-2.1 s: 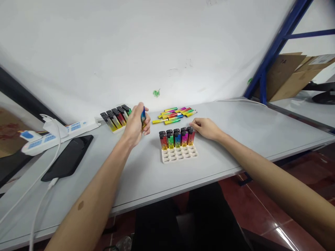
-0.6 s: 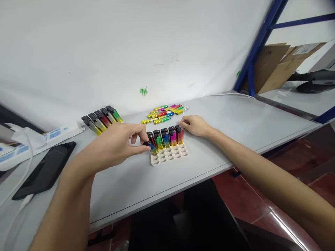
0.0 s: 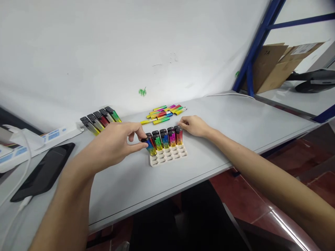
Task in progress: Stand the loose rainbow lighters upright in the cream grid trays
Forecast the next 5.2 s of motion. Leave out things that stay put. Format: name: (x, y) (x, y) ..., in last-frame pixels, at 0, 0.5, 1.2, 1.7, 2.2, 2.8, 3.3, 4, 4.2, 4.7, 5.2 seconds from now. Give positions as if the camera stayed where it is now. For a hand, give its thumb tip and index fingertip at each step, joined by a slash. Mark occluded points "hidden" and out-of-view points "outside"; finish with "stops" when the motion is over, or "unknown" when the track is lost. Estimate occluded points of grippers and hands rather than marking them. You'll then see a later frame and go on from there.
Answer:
green and gold lighter: (161, 121) (161, 121) (156, 126) (139, 124) (136, 123) (133, 121) (132, 119) (159, 143) (159, 145) stops
left hand: (148, 144)/(143, 143) (147, 117)/(147, 119) (157, 129)/(158, 125) (140, 119)/(142, 117) (133, 110)/(137, 117) (130, 112)/(136, 118) (131, 107)/(135, 113) (166, 143)/(163, 137) (165, 146)/(158, 140) (162, 151)/(157, 144) (147, 127)/(147, 124)
right hand: (178, 124)/(183, 128) (178, 124)/(183, 128) (196, 96)/(177, 109) (202, 94)/(180, 104) (182, 118)/(183, 121) (183, 120)/(183, 122) (183, 120)/(183, 123) stops

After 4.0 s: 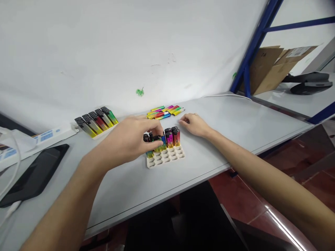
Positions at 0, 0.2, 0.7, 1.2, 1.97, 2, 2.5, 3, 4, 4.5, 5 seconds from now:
silver and gold lighter: hidden hidden hidden (144, 123) (131, 121) (131, 122) (132, 121) (141, 128) (164, 146) stops
left hand: (164, 145)/(160, 139) (162, 148)/(155, 142) (159, 152)/(154, 146) (145, 128)/(145, 124) (130, 112)/(135, 123) (131, 113)/(135, 122) (130, 112)/(136, 120) unknown

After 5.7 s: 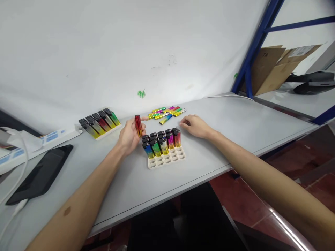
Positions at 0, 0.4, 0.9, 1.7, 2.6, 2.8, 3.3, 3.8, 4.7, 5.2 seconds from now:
red and gold lighter: (139, 126) (137, 129) (135, 125) (131, 111) (170, 143) stops
blue and gold lighter: (166, 120) (166, 120) (166, 120) (166, 120) (166, 120) (166, 120) (166, 120) (167, 118) (151, 129) (143, 130)
green and gold lighter: hidden hidden hidden hidden hidden hidden hidden (178, 113) (170, 120) (170, 120)
magenta and gold lighter: hidden hidden hidden hidden hidden hidden hidden (169, 108) (161, 116) (161, 116)
left hand: (139, 121)/(146, 121) (136, 114)/(143, 124) (135, 119)/(138, 124) (138, 111)/(139, 111) (174, 143)/(171, 143) (174, 141)/(170, 141) (170, 113)/(166, 107) (174, 119)/(176, 112) (146, 137)/(148, 134) (143, 136)/(141, 133)

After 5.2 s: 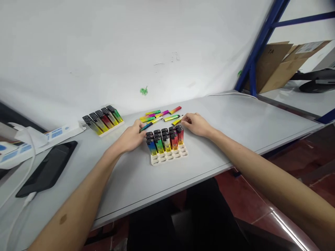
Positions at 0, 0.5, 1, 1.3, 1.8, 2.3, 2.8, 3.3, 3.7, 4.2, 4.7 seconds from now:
blue and gold lighter: (146, 127) (142, 120) (132, 122) (128, 121) (130, 121) (136, 105) (185, 137) (182, 141) stops
silver and gold lighter: (177, 122) (177, 122) (177, 122) (177, 122) (177, 122) (177, 122) (177, 122) (177, 122) (177, 122) (176, 121) (150, 129)
left hand: (146, 133)/(144, 131) (146, 127)/(147, 123) (134, 115)/(135, 126) (127, 112)/(128, 125) (129, 113)/(130, 126) (139, 107)/(139, 105) (186, 137)/(186, 135) (186, 141)/(184, 139) (179, 119)/(179, 119) (173, 127)/(174, 125) (154, 132)/(150, 130)

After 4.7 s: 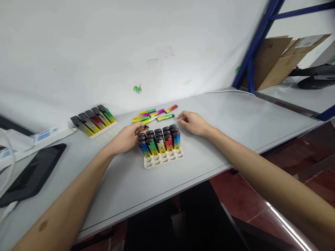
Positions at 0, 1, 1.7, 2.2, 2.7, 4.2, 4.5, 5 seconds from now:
silver and gold lighter: (143, 130) (128, 126) (116, 129) (136, 151) (143, 153) stops
silver and gold lighter: (150, 121) (150, 121) (150, 121) (150, 121) (150, 121) (138, 131) (137, 124) (123, 120)
left hand: (147, 132)/(143, 131) (127, 114)/(133, 124) (120, 107)/(118, 113) (140, 155)/(136, 147) (144, 153)/(140, 147) (139, 138)/(138, 132) (143, 127)/(142, 126) (121, 112)/(127, 118)

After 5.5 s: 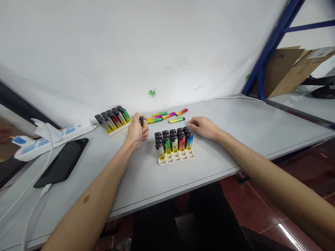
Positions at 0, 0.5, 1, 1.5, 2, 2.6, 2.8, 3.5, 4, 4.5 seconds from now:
silver and gold lighter: (142, 121) (144, 121) (169, 140) (168, 148) stops
green and gold lighter: (177, 120) (177, 120) (177, 120) (177, 120) (177, 120) (170, 124) (162, 130) (145, 127) (141, 126) (144, 125)
left hand: (141, 112)/(146, 119) (144, 109)/(144, 118) (173, 133)/(169, 127) (173, 149)/(169, 145) (174, 118)/(173, 119) (170, 127)/(169, 125) (159, 135)/(160, 133) (143, 112)/(147, 130) (136, 111)/(148, 124) (140, 112)/(149, 121)

